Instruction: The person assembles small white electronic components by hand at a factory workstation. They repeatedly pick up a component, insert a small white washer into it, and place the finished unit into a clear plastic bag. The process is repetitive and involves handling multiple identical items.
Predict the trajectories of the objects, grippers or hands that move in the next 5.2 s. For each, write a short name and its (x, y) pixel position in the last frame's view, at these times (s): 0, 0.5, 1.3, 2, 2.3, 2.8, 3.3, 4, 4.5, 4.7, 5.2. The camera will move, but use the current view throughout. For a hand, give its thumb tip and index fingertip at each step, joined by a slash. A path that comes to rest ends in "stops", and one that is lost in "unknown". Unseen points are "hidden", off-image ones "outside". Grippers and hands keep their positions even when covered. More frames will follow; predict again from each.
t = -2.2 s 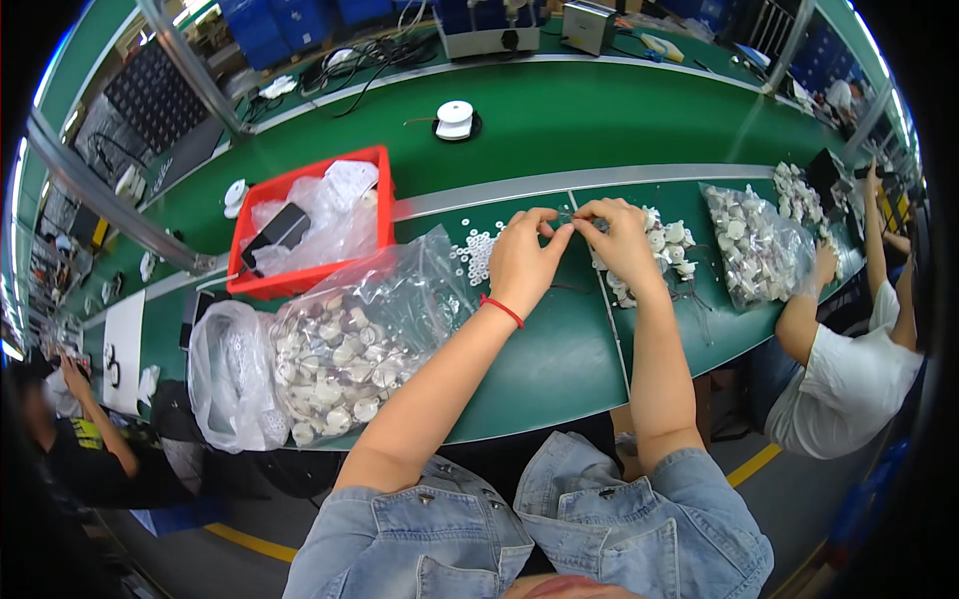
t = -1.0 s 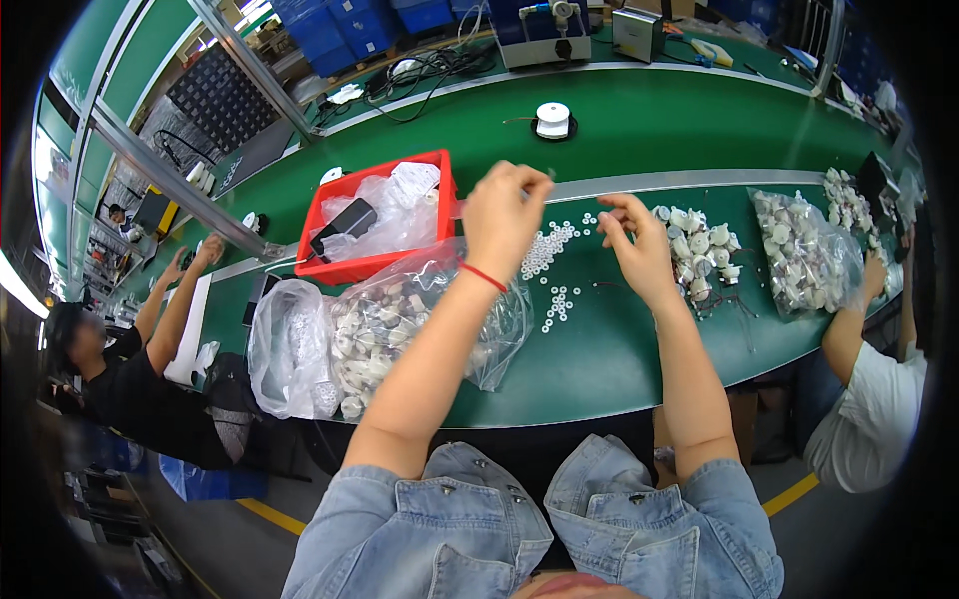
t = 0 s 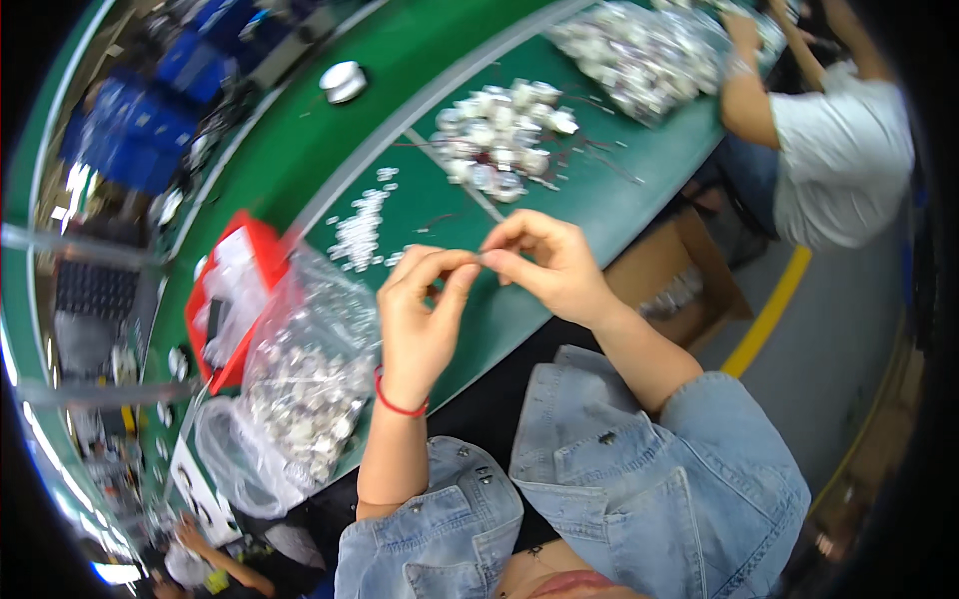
white round motor with wires: hidden hidden hidden (357, 374) (375, 379) (372, 382) (441, 323) (428, 238) (434, 227) stops
left hand: (468, 271)/(465, 266) (475, 300)/(480, 290) (415, 362)/(416, 349) (353, 398)/(348, 394) (360, 422)/(346, 429) (366, 388)/(347, 362) (423, 344)/(417, 296) (478, 263)/(502, 257) (491, 266)/(503, 263) stops
right hand: (485, 262)/(485, 254) (683, 258)/(689, 261) (703, 274)/(711, 276) (355, 358)/(352, 352) (391, 381)/(366, 358) (383, 400)/(361, 372) (447, 336)/(429, 289) (419, 225)/(428, 231) (421, 220)/(435, 215) stops

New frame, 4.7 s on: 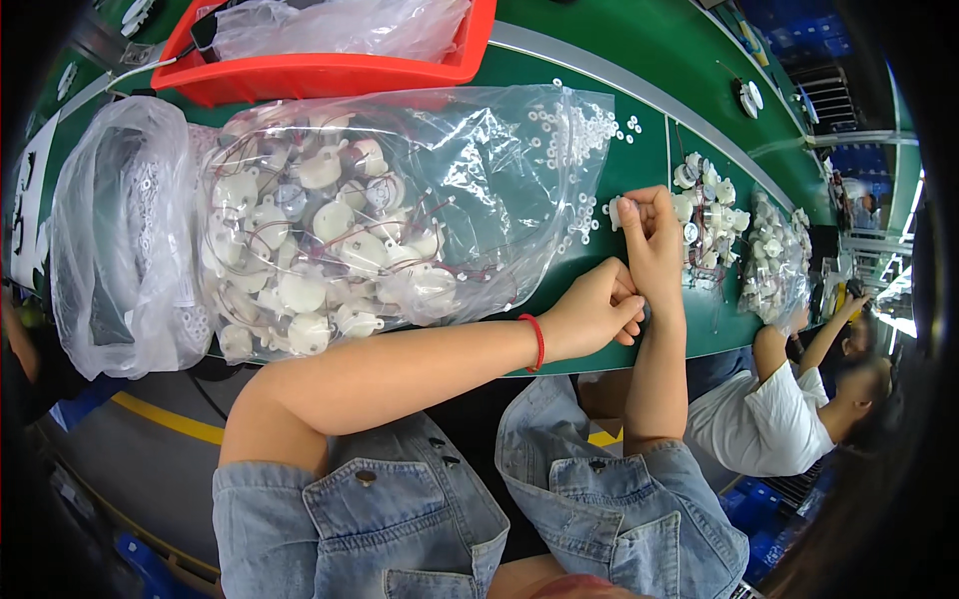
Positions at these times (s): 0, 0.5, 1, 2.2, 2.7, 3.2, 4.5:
white round motor with wires: hidden hidden hidden (450, 232) (484, 220) (723, 296) (623, 229)
left hand: (642, 299)/(634, 295) (640, 299)/(635, 292) (635, 295)/(637, 292) (618, 344)/(639, 338) (607, 367)/(618, 363) (649, 351)/(644, 326) (631, 327)/(610, 323)
right hand: (622, 200)/(629, 205) (619, 198)/(634, 206) (607, 201)/(629, 201) (459, 257)/(443, 219) (481, 253)/(487, 199) (753, 311)/(719, 257) (632, 209)/(629, 226)

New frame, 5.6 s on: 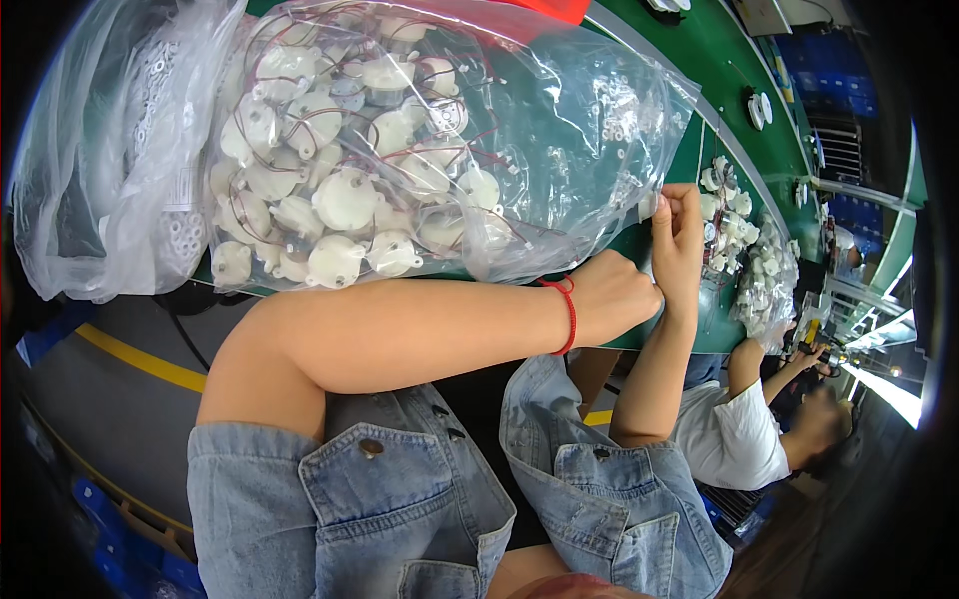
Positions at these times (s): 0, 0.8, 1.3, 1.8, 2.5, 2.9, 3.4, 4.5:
white round motor with wires: (650, 207) (652, 208) (652, 204) (635, 204) (646, 187) (654, 184) (647, 193) (653, 193)
right hand: (657, 194)/(656, 197) (655, 201)/(654, 197) (639, 208)/(654, 202) (633, 201)/(653, 197) (651, 184)/(654, 178) (656, 184)/(657, 175) (654, 185)/(653, 187) (645, 175)/(647, 180)

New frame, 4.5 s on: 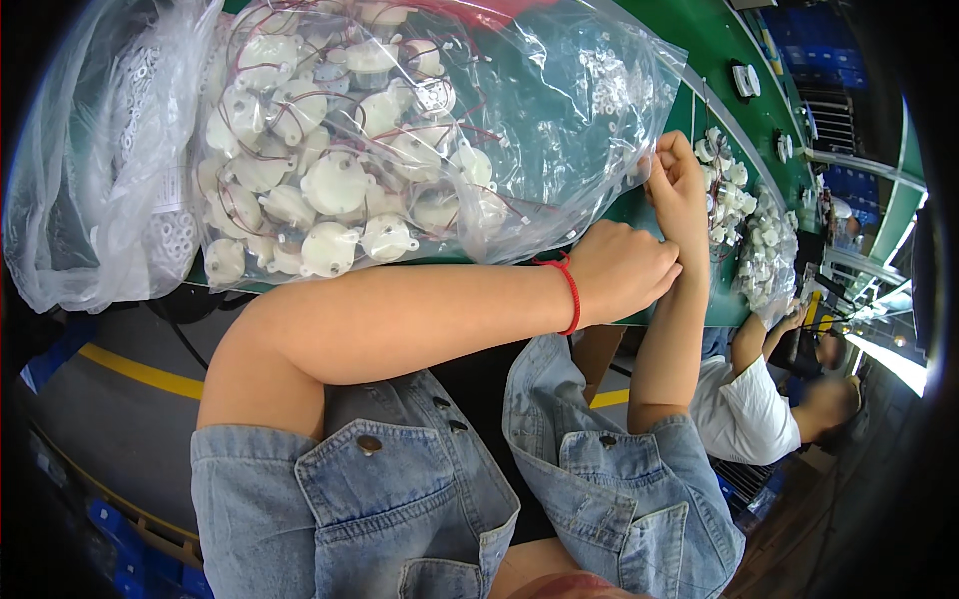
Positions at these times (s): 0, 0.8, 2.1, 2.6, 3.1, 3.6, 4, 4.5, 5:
white round motor with wires: (647, 165) (649, 164) (653, 171) (638, 164) (629, 191) (631, 190) (629, 189) (628, 184) (624, 196)
left hand: (670, 271)/(649, 266) (670, 275)/(647, 273) (657, 268)/(637, 267) (659, 265)/(640, 265) (653, 293)/(630, 289) (661, 290)/(633, 291) (660, 292)/(632, 292) (669, 295)/(639, 295) (622, 301)/(602, 305)
right hand: (637, 147)/(641, 153) (633, 156)/(643, 152) (665, 163)/(655, 165) (649, 159)/(644, 159) (636, 184)/(635, 184) (634, 176)/(636, 182) (635, 180)/(637, 181) (633, 183)/(633, 173) (630, 201)/(628, 181)

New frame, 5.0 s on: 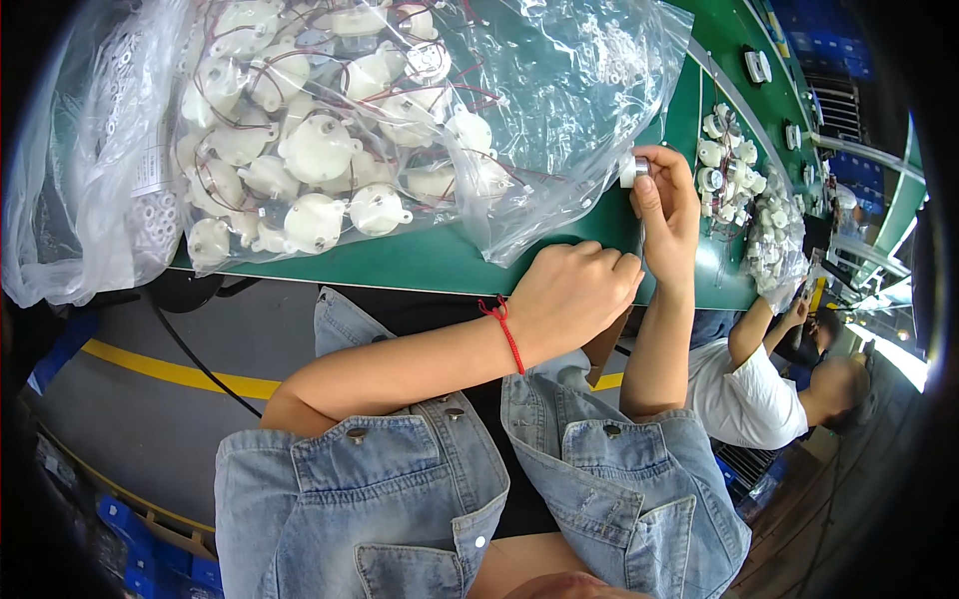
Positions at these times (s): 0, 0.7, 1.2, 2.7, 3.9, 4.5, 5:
white round motor with wires: (632, 169) (625, 176) (627, 174) (638, 159) (626, 145) (661, 246) (635, 268)
left hand: (631, 279)/(610, 283) (622, 284)/(605, 286) (619, 285)/(606, 284) (634, 272)/(613, 273) (623, 267)/(607, 268) (635, 275)/(641, 215) (622, 287)/(651, 231)
right hand: (638, 174)/(635, 154) (629, 185)/(636, 165) (621, 182)/(635, 160) (640, 147)/(643, 155) (609, 152)/(632, 142) (692, 232)/(646, 224) (631, 298)/(666, 211)

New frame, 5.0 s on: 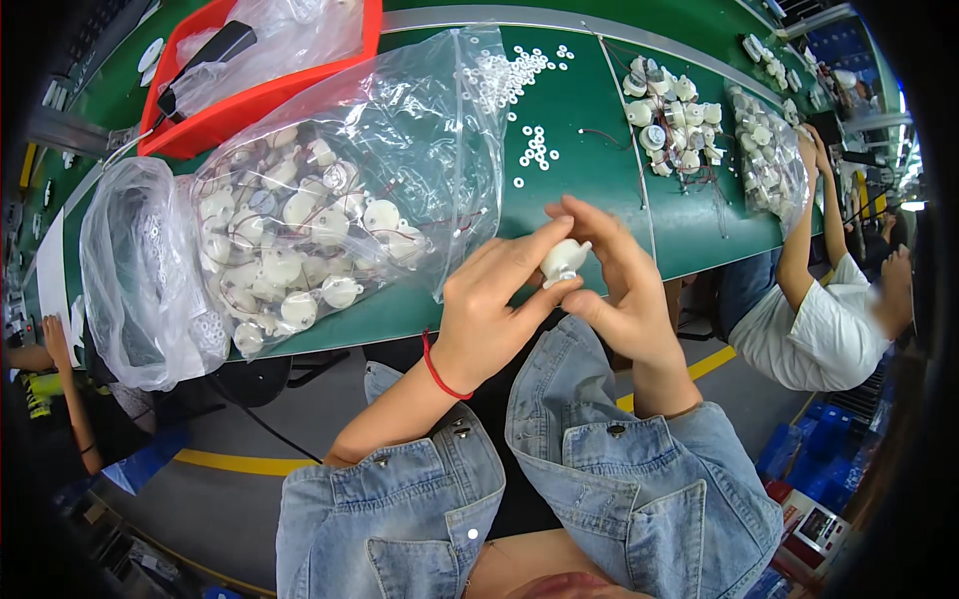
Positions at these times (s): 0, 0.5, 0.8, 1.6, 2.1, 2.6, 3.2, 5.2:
white round motor with wires: (563, 262) (561, 300) (561, 310) (583, 317) (583, 290) (671, 172) hidden hidden
left hand: (570, 282)/(563, 223) (552, 302)/(573, 257) (554, 310)/(580, 272) (554, 319)/(591, 284) (583, 312)/(591, 246) (573, 280)/(570, 207) unknown
right hand: (564, 290)/(572, 198) (541, 327)/(561, 234) (542, 336)/(556, 262) (556, 339)/(564, 274) (577, 338)/(574, 249) (659, 176)/(675, 159) (730, 156)/(733, 140) (464, 229)/(465, 198)

